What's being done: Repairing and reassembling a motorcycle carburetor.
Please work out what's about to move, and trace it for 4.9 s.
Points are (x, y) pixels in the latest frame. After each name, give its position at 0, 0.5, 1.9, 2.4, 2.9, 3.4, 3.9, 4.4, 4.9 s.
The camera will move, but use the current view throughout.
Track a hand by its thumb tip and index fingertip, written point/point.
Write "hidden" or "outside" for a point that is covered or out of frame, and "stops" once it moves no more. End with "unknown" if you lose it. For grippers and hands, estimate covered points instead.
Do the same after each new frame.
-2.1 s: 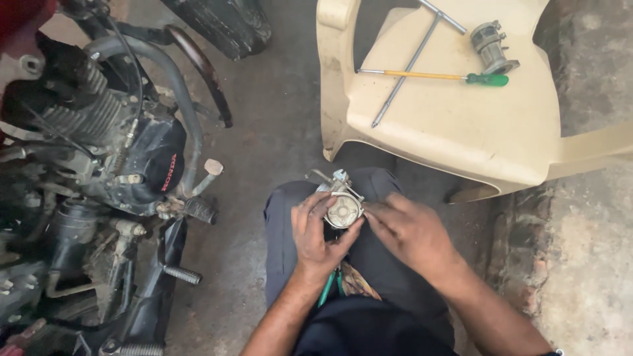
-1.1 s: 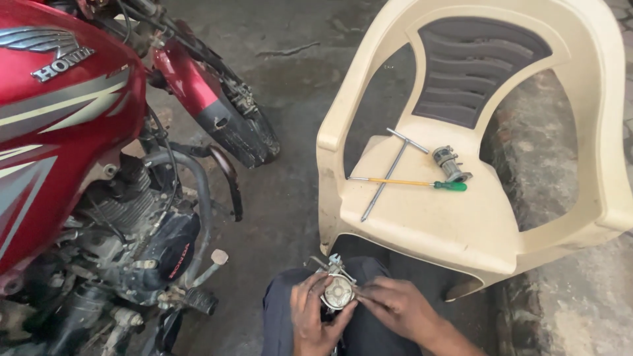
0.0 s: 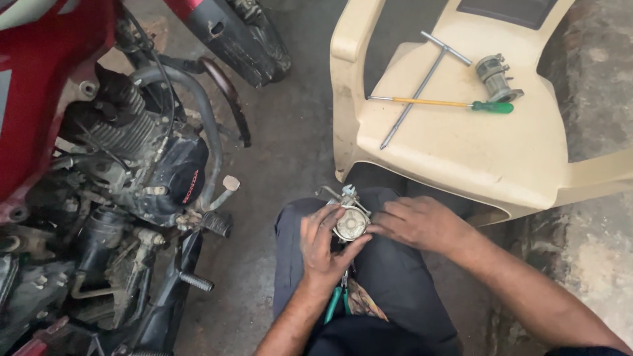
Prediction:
silver carburetor: (351, 220) (350, 219) (359, 207) (357, 198) (350, 212) (352, 227) (351, 223) (352, 221) (349, 217)
left hand: (368, 237)/(341, 209) (368, 236)/(341, 207) (381, 260)/(380, 252) (357, 246)/(355, 242) (329, 224)/(327, 216) (331, 241)/(333, 231) (332, 235)/(329, 228) (332, 231)/(331, 221) (332, 230)/(329, 217)
right hand: (374, 230)/(376, 218) (375, 228)/(375, 218) (368, 210)/(372, 189) (377, 202)/(377, 182) (354, 217)/(363, 192) (356, 233)/(363, 208) (354, 229)/(362, 205) (353, 226)/(361, 201) (352, 223)/(361, 197)

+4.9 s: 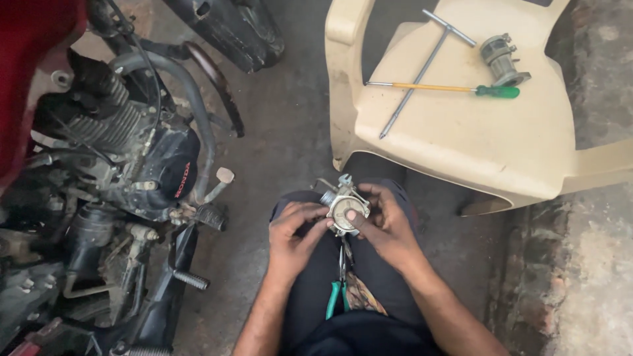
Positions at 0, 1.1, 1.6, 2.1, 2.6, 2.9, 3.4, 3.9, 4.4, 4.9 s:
green-handled screwdriver with yellow shaft: (448, 88) (452, 94) (479, 162) (447, 176) (445, 184) (440, 222) (453, 163) (391, 138) (357, 137) (374, 164)
left hand: (330, 223)/(327, 210) (355, 230)/(346, 204) (356, 224)/(343, 197) (356, 225)/(342, 196) (357, 225)/(345, 196) (357, 224)/(345, 196) (355, 224)/(343, 195) (356, 221)/(341, 197) (355, 219)/(338, 200) (354, 219)/(337, 200)
right hand: (351, 215)/(359, 188) (456, 88)/(449, 88) (462, 156)/(462, 153) (422, 176)/(421, 167) (408, 188)/(406, 176) (401, 218)/(395, 207) (423, 169)/(423, 160) (348, 179)/(357, 162) (319, 187)/(330, 165) (317, 199)/(327, 164)

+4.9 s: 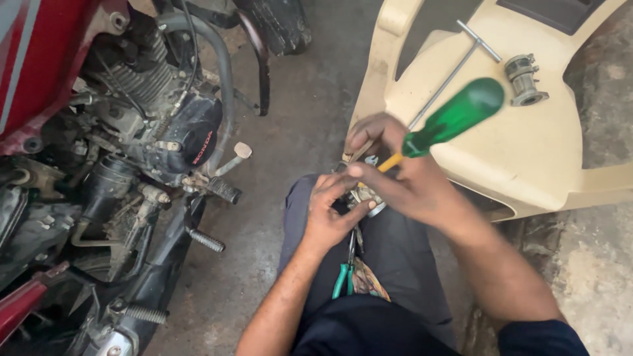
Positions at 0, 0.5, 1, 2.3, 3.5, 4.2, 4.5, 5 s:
silver carburetor: (368, 196) (367, 197) (371, 194) (373, 191) (380, 194) (376, 191) (374, 181) (374, 181)
green-handled screwdriver with yellow shaft: (420, 141) (444, 157) (424, 134) (524, 155) (495, 145) (499, 121) (483, 139) (478, 150)
left hand: (371, 207)/(357, 186) (371, 206)/(359, 184) (372, 208)/(362, 183) (373, 207)/(367, 180) (397, 206)/(399, 196) (394, 202)/(393, 192) stops
right hand: (350, 174)/(366, 142) (364, 175)/(354, 144) (389, 160)/(356, 141) (448, 173)/(446, 158) (434, 176)/(431, 155) (429, 172)/(435, 162) (435, 169)/(431, 139) (437, 167)/(434, 146)

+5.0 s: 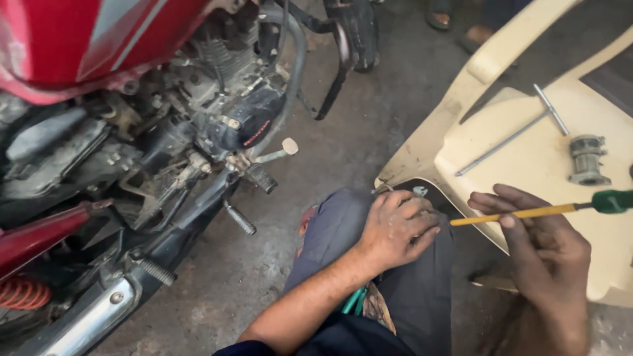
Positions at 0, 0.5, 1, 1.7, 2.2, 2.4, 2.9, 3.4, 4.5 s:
silver carburetor: (419, 208) (419, 222) (421, 234) (418, 227) (422, 229) (424, 229) (417, 212) (422, 208) (426, 217)
green-handled screwdriver with yellow shaft: (549, 211) (603, 179) (575, 240) (535, 254) (537, 250) (539, 250) (502, 243) (485, 197) (605, 259)
left hand: (436, 232)/(440, 221) (436, 236)/(441, 226) (435, 244)/(439, 228) (427, 237)/(421, 210) (420, 226)/(417, 221) (419, 225)/(416, 220) (434, 230)/(407, 189) (440, 228)/(424, 191) (434, 242)/(423, 198)
right hand: (498, 215)/(500, 194) outside outside outside/(632, 316) outside/(631, 291) outside (573, 289)/(564, 290) (620, 205)/(608, 212) outside

